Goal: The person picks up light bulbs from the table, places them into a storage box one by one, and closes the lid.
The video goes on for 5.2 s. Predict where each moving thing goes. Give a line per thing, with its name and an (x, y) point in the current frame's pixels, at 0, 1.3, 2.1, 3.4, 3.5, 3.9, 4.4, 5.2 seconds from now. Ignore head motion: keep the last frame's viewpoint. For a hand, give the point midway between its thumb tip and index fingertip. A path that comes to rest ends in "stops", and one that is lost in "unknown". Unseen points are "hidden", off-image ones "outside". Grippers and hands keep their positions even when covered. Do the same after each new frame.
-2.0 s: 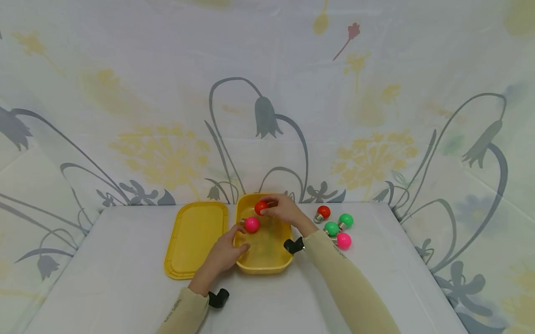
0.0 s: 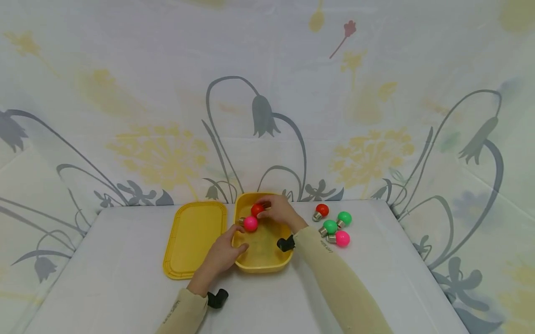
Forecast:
right hand: (258, 210) (256, 212) (256, 212) (257, 205) (258, 205) (260, 199) (262, 199) (275, 203)

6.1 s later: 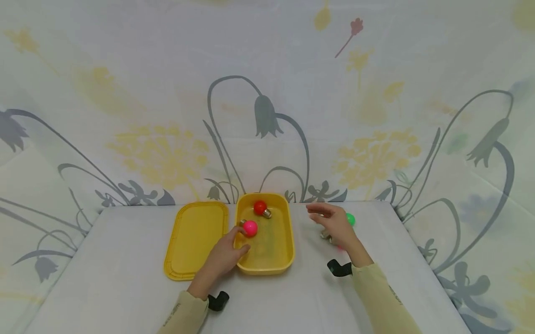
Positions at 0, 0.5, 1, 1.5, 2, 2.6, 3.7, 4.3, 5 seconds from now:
right hand: (310, 210) (326, 215) (341, 219) (351, 227) (352, 233) (348, 236) stops

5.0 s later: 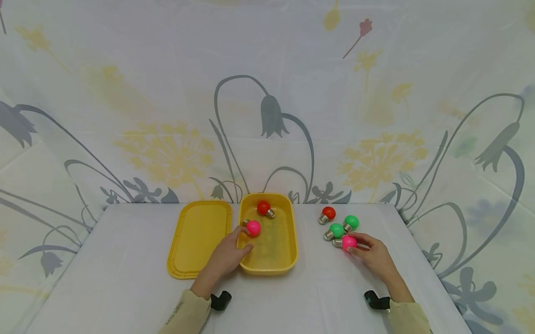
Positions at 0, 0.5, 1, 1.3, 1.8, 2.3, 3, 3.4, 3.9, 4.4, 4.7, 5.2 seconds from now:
pink light bulb: (347, 243) (347, 243) (347, 243) (347, 243) (345, 244) (342, 245) (337, 246) (334, 247) (330, 249) (325, 250) (321, 252) (323, 246)
right hand: (349, 240) (349, 240) (349, 241) (349, 241) (347, 241) (344, 243) (340, 243) (337, 245) (333, 245) (328, 248) (324, 249) (326, 244)

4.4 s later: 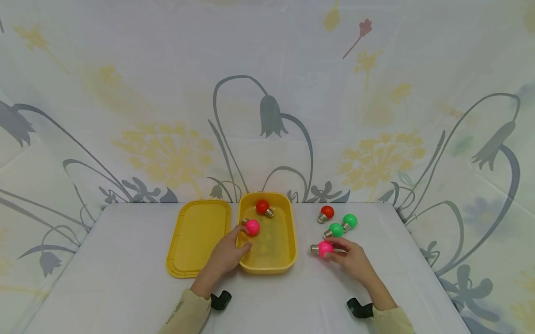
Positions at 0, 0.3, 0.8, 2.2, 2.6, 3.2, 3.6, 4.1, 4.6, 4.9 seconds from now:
pink light bulb: (324, 249) (320, 250) (321, 245) (316, 227) (313, 225) (306, 222) (300, 219) (291, 218) (283, 216) (278, 216)
right hand: (327, 246) (323, 248) (324, 242) (319, 226) (316, 224) (310, 221) (303, 218) (295, 216) (286, 214) (281, 214)

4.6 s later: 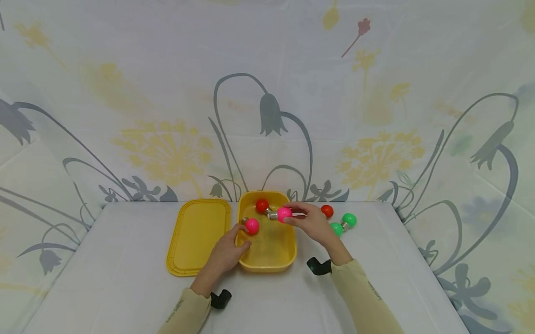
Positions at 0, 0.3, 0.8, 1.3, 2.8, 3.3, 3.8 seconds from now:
pink light bulb: (283, 214) (278, 215) (273, 215) (271, 213) (264, 212) (262, 212) (261, 216)
right hand: (285, 213) (280, 213) (276, 213) (273, 211) (266, 210) (265, 211) (263, 215)

